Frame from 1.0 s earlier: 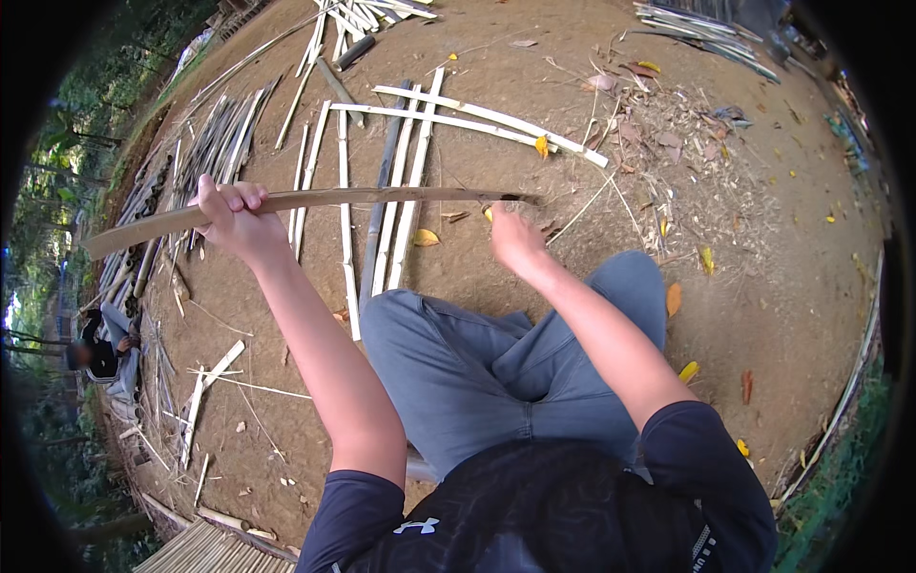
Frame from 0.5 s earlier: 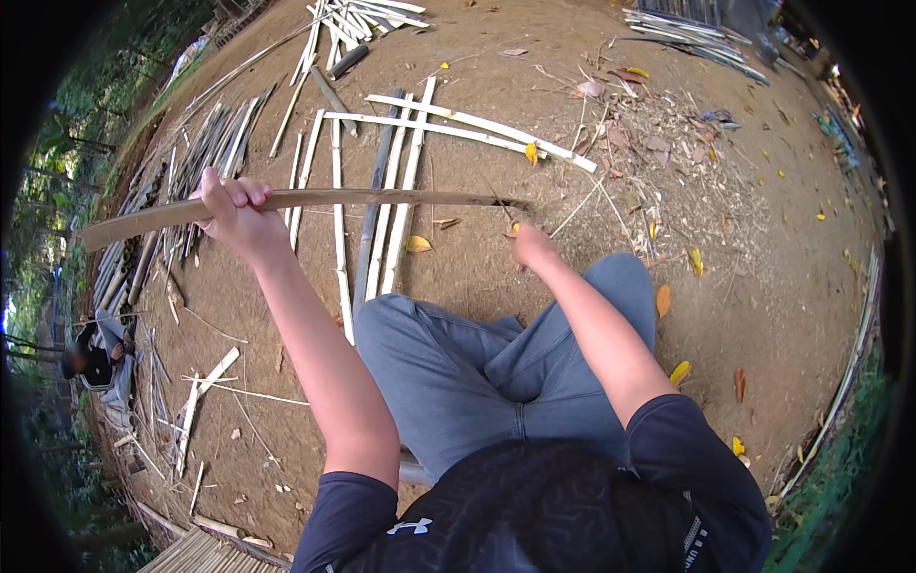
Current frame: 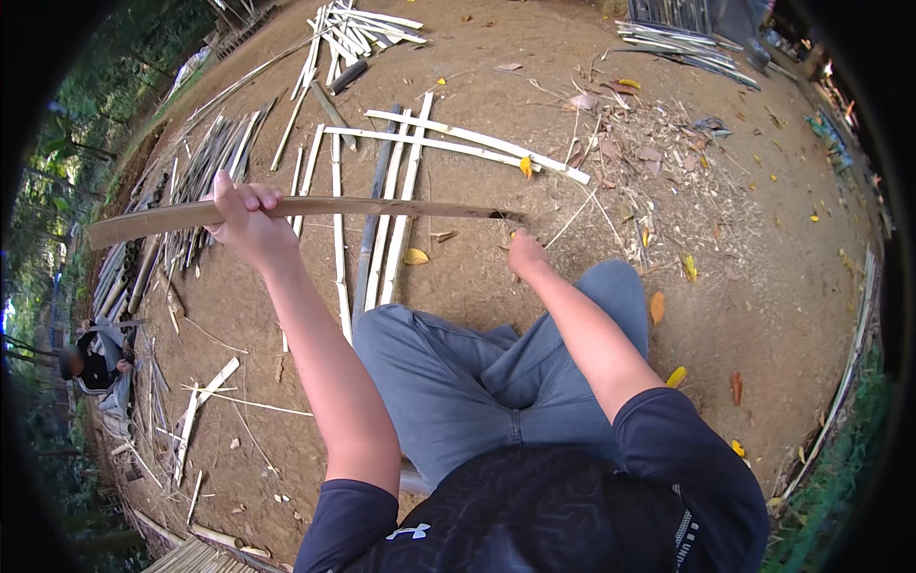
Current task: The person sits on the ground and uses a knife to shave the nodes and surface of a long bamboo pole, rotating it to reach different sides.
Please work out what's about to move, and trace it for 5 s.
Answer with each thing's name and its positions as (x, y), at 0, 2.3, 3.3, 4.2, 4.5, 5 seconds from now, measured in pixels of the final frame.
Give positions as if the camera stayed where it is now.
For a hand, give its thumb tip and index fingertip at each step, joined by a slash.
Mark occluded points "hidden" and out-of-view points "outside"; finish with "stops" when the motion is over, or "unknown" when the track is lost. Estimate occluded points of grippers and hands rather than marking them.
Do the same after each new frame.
long split bamboo strip: (315, 205) (318, 201) (320, 249) (336, 273) (344, 267) (347, 243)
yellow-handled knife: (511, 232) (536, 227) (545, 231) (461, 272) (471, 260) (517, 251)
left hand: (223, 178)/(234, 200) (231, 151)/(245, 177) (222, 245)/(229, 207) (235, 277)/(268, 267) (240, 268)/(275, 255) (243, 230)/(272, 226)
right hand: (516, 247)/(518, 238) (533, 247)/(538, 245) (540, 255)/(545, 250) (496, 291)/(490, 274) (503, 284)/(500, 271) (528, 268)/(528, 255)

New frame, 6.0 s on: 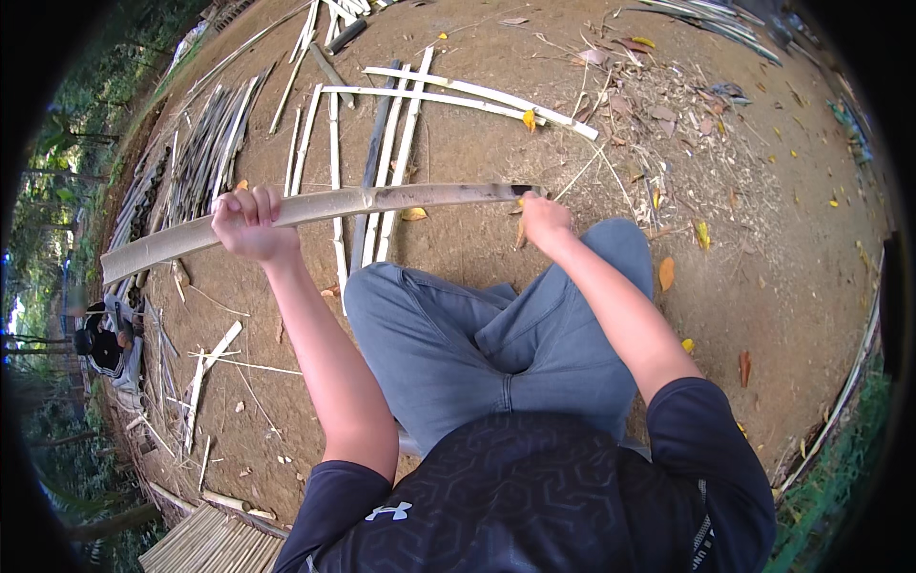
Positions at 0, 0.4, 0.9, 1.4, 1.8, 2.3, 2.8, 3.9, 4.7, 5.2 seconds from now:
yellow-handled knife: (521, 201) (523, 202) (532, 197) (535, 199) (488, 193) (458, 200) (483, 205) (513, 199) (469, 198) (455, 194)
left hand: (222, 204)/(238, 213) (222, 200)/(238, 212) (224, 209)/(240, 219) (229, 204)/(244, 216) (225, 200)/(243, 209) (228, 182)/(247, 194) (230, 186)/(248, 199) (238, 183)/(258, 193) (237, 191)/(258, 204) (232, 200)/(251, 213)
right hand: (533, 206)/(533, 203) (538, 207)/(538, 209) (546, 202)/(546, 200) (545, 207)/(547, 205) (503, 212)/(507, 199) (492, 212)/(488, 200) (513, 222)/(510, 210) (539, 216)/(530, 204) (506, 226)/(501, 214) (494, 216)/(482, 204)

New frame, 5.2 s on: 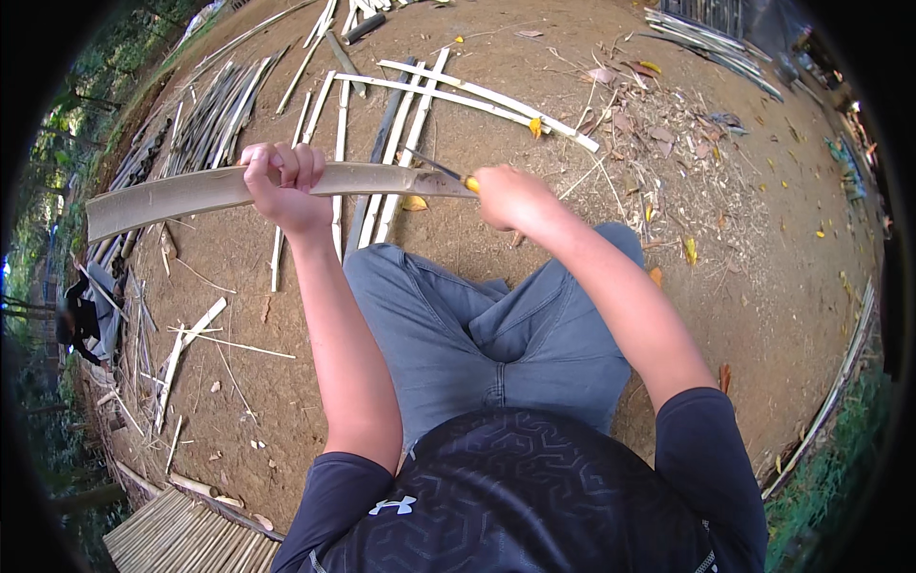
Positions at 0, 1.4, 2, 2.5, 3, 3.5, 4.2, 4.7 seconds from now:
long split bamboo strip: (343, 178) (349, 167) (358, 146) (362, 129) (361, 132) (358, 131) (358, 139) (354, 143)
yellow-handled knife: (465, 182) (512, 187) (530, 185) (540, 186) (539, 196) (548, 199) (536, 200) (536, 206)
left hand: (260, 149)/(277, 166) (271, 136)/(285, 153) (280, 102)/(293, 119) (287, 81)/(303, 99) (283, 86)/(293, 105) (279, 87)/(290, 106) (271, 95)/(285, 112) (265, 101)/(276, 120)
right hand: (501, 205)/(489, 194) (531, 200)/(523, 194) (547, 199)/(546, 197) (558, 205)/(555, 198) (558, 214)/(557, 207) (559, 213)/(560, 205) (539, 213)/(542, 209) (540, 219)/(541, 217)

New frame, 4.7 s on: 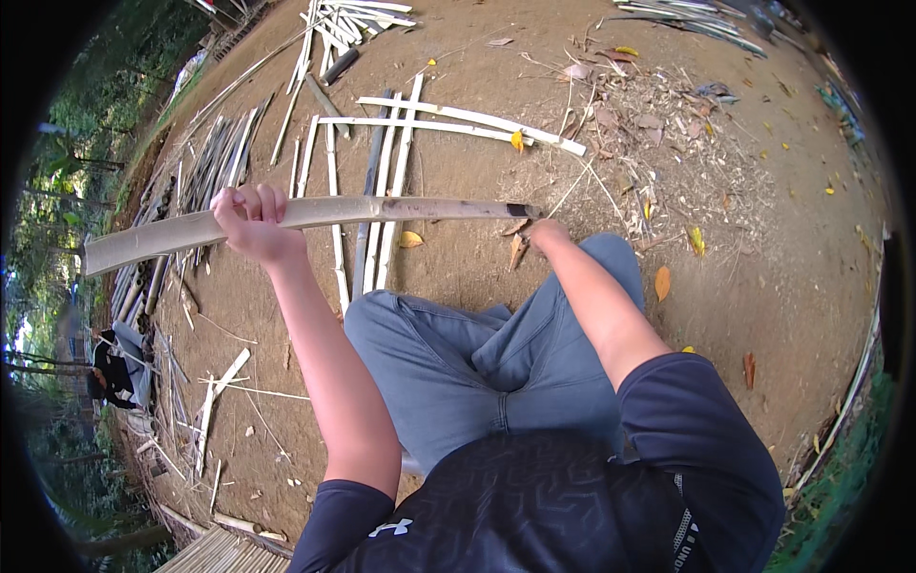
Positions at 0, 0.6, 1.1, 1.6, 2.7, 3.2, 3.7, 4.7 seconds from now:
yellow-handled knife: (531, 222) (525, 224) (517, 222) (524, 224) (527, 222) (533, 215) (502, 215) (528, 232)
left hand: (225, 190)/(239, 206) (223, 196)/(239, 218) (224, 206)/(238, 227) (226, 202)/(239, 221) (227, 215)/(242, 233) (227, 206)/(244, 226) stops
right hand: (536, 235)/(538, 232) (526, 243)/(530, 236) (524, 233)/(528, 228) (529, 232)/(531, 230) (531, 233)/(536, 231) (536, 229)/(539, 226) (512, 230)/(515, 219) (533, 244)/(537, 240)

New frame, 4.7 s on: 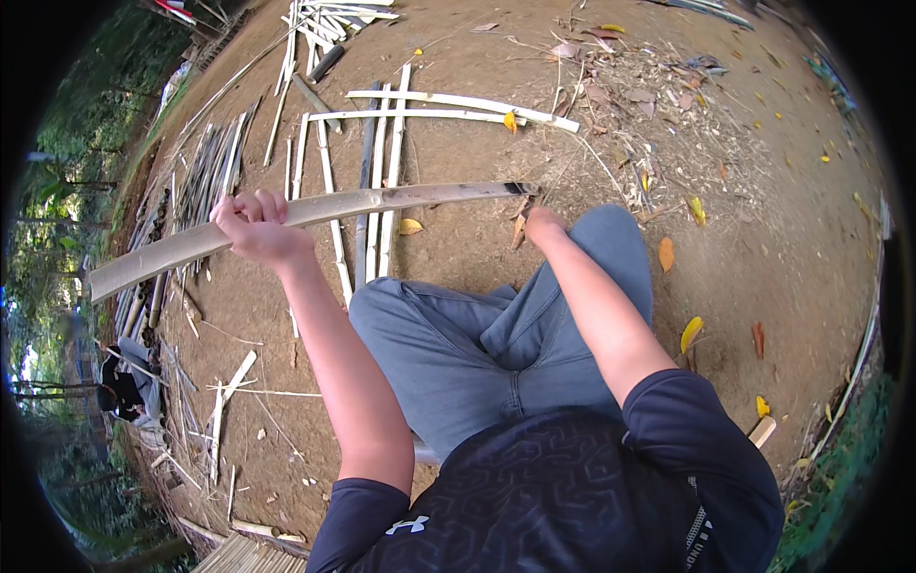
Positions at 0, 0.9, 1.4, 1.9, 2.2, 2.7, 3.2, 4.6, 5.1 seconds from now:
yellow-handled knife: (527, 212) (469, 236) (465, 243) (468, 248) (476, 254) (492, 243) (511, 232) (551, 207) (549, 205)
right hand: (533, 223)/(537, 219) (486, 265)/(489, 252) (473, 260)/(490, 261) (478, 259)/(493, 266) (488, 262)/(498, 271) (504, 248)/(525, 263) (518, 237)/(536, 249) (555, 206)/(572, 209) (558, 202)/(576, 205)

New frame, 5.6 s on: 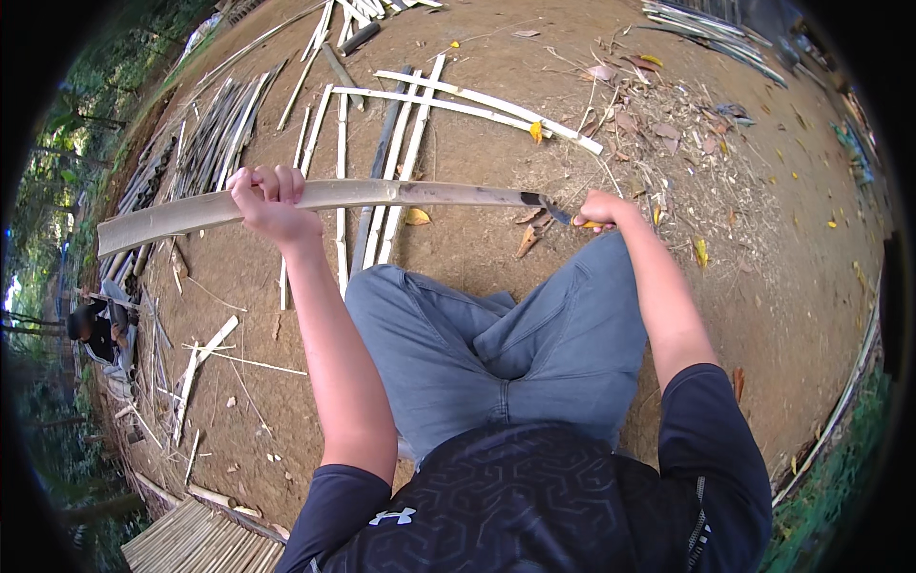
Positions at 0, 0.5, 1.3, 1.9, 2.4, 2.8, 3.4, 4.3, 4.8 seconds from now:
yellow-handled knife: (571, 219) (565, 222) (568, 221) (559, 220) (565, 220) (558, 220) (556, 215) (543, 222) (545, 211)
left hand: (244, 172)/(258, 185) (245, 173)/(260, 189) (244, 177)/(256, 183) (246, 173)/(258, 179) (243, 176)/(260, 189) (244, 174)/(261, 187) (244, 180)/(259, 193) (250, 169)/(264, 180) (276, 151)/(286, 171)
right hand: (575, 218)/(592, 224) (571, 220)/(588, 230) (574, 218)/(583, 227) (568, 217)/(576, 228) (570, 217)/(579, 228) (564, 218)/(574, 230) (561, 214)/(572, 227) (546, 214)/(549, 229) (547, 205)/(547, 221)

